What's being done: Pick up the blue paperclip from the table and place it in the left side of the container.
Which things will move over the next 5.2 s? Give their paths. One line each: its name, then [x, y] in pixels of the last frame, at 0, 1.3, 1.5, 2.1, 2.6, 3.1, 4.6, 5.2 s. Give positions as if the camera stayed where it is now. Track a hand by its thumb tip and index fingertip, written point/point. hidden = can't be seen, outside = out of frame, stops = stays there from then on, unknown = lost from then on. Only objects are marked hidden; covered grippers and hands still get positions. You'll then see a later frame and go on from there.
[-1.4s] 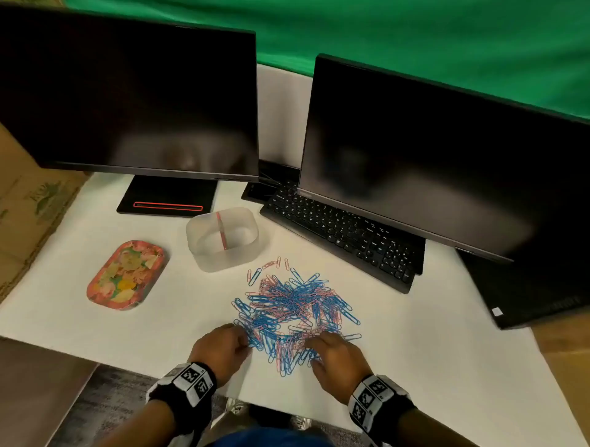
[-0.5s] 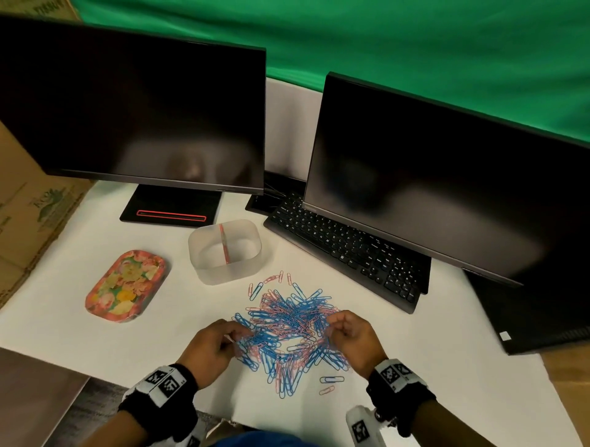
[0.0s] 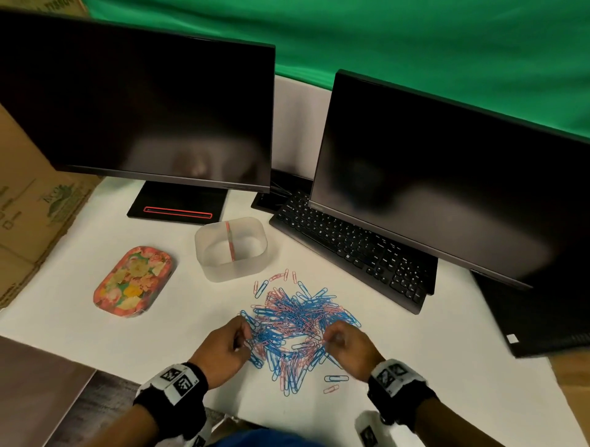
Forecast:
bunch of blue paperclips: hidden [236, 334] [225, 335] [206, 264] [205, 243] hidden hidden hidden
bunch of blue paperclips: hidden hidden hidden [266, 268] [216, 242] hidden hidden hidden
left hand: [243, 350]/[247, 343] [224, 345]/[238, 340] [224, 333]/[232, 332] [212, 240]/[220, 250] [202, 207]/[208, 221] [247, 289]/[249, 289] [238, 311]/[244, 311] [232, 307]/[239, 304]
right hand: [329, 343]/[328, 343] [334, 360]/[316, 351] [328, 351]/[316, 348] [256, 254]/[252, 255] [222, 222]/[215, 222] [296, 283]/[286, 287] [293, 303]/[285, 297] [287, 306]/[282, 306]

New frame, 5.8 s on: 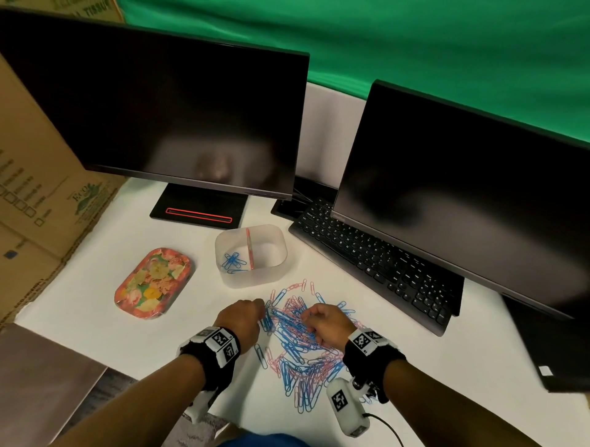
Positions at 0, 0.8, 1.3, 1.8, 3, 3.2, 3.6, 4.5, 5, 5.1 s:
bunch of blue paperclips: hidden [263, 305] [233, 259] hidden hidden hidden hidden hidden hidden hidden
left hand: [253, 319]/[261, 311] [252, 307]/[251, 309] [225, 256]/[231, 256] [218, 248]/[226, 244] [250, 319]/[266, 317] [245, 308]/[258, 309] [262, 309]/[261, 310] [242, 299]/[254, 304] [246, 283]/[251, 298] [248, 280]/[253, 297]
right hand: [307, 318]/[302, 318] [307, 318]/[303, 318] [261, 262]/[259, 268] [254, 233]/[247, 231] [305, 341]/[302, 336] [305, 340]/[304, 343] [314, 327]/[303, 321] [304, 350]/[291, 335] [301, 345]/[291, 333] [301, 341]/[289, 332]

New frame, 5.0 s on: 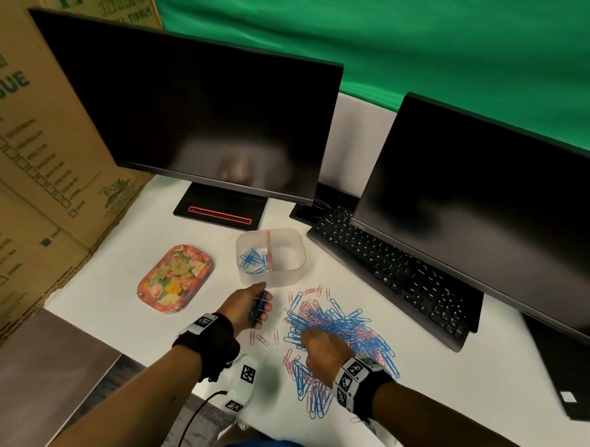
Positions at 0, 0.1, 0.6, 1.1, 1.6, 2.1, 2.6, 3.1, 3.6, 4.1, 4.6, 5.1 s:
bunch of blue paperclips: [257, 307] [258, 307] [245, 254] hidden hidden hidden hidden hidden hidden hidden hidden hidden
bunch of blue paperclips: hidden hidden [271, 263] [257, 254] hidden hidden hidden hidden hidden hidden hidden hidden
left hand: [265, 284]/[269, 300] [267, 282]/[272, 299] [249, 229]/[252, 243] [244, 227]/[244, 236] [268, 284]/[269, 287] [290, 338]/[296, 336] [286, 331]/[288, 334] [280, 326]/[288, 325] [279, 311]/[277, 317] [269, 322]/[281, 312] [284, 332]/[286, 329] [282, 325]/[290, 325]
right hand: [315, 350]/[305, 337] [315, 346]/[304, 337] [282, 269]/[272, 263] [256, 244]/[254, 239] [300, 272]/[292, 268] [343, 368]/[333, 366] [345, 403]/[340, 377] [322, 357]/[320, 355] [320, 359]/[309, 344] [326, 347]/[309, 337] [354, 340]/[336, 335] [345, 354]/[325, 346]

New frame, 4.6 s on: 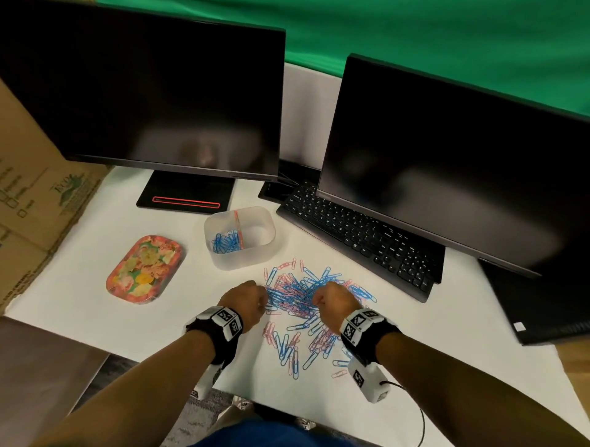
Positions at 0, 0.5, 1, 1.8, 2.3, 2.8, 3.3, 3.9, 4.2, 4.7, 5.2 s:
bunch of blue paperclips: hidden hidden [304, 313] [233, 236] hidden hidden hidden hidden hidden hidden hidden
left hand: [263, 306]/[265, 303] [259, 300]/[267, 299] [261, 289]/[265, 294] [221, 209]/[224, 221] [245, 253]/[251, 255] [270, 330]/[279, 331] [273, 332]/[274, 330] [251, 331]/[255, 328] [270, 327]/[272, 317] [265, 317]/[270, 315] [285, 316]/[285, 315]
right hand: [329, 303]/[313, 302] [322, 318]/[303, 314] [322, 315]/[304, 301] [234, 229]/[236, 232] [272, 255]/[267, 262] [304, 355]/[293, 347] [299, 342]/[292, 339] [299, 335]/[296, 331] [309, 333]/[301, 330] [299, 343]/[284, 340] [321, 313]/[309, 310]

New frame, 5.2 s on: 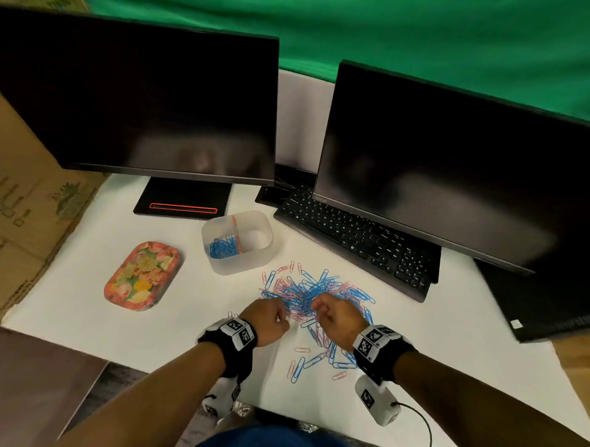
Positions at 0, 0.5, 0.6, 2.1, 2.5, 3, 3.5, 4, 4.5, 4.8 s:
bunch of blue paperclips: hidden hidden hidden [296, 367] [269, 312] [237, 247] hidden hidden hidden hidden
left hand: [284, 319]/[284, 318] [315, 346]/[308, 339] [313, 344]/[310, 343] [299, 365]/[305, 358] [302, 342]/[298, 339] [232, 252]/[238, 247] [212, 231]/[214, 231] [273, 283]/[280, 275] [277, 337]/[297, 323] [264, 311]/[275, 307]
right hand: [320, 315]/[307, 312] [337, 328]/[324, 329] [344, 329]/[331, 336] [319, 320]/[318, 324] [326, 305]/[325, 312] [263, 239]/[267, 253] [226, 229]/[229, 234] [318, 280]/[313, 277] [326, 348]/[318, 315] [322, 313]/[316, 315]

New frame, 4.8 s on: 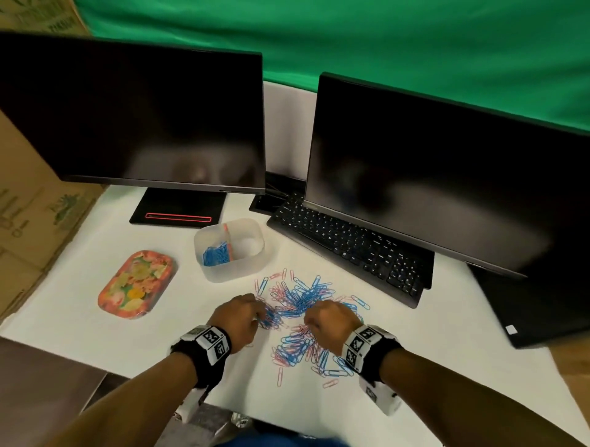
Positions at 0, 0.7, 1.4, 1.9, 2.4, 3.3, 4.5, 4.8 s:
bunch of blue paperclips: hidden hidden hidden hidden hidden [309, 307] [302, 301] [310, 287]
left hand: [255, 319]/[266, 315] [279, 336]/[280, 338] [289, 353]/[294, 347] [278, 340]/[280, 341] [275, 339]/[280, 338] [256, 307]/[269, 293] [249, 315]/[258, 312] [257, 306]/[261, 309]
right hand: [313, 321]/[307, 322] [308, 334]/[304, 338] [326, 298]/[328, 300] [325, 304]/[325, 305] [309, 326]/[315, 323] [309, 316]/[296, 303] [295, 306]/[296, 308] [301, 288]/[304, 296]

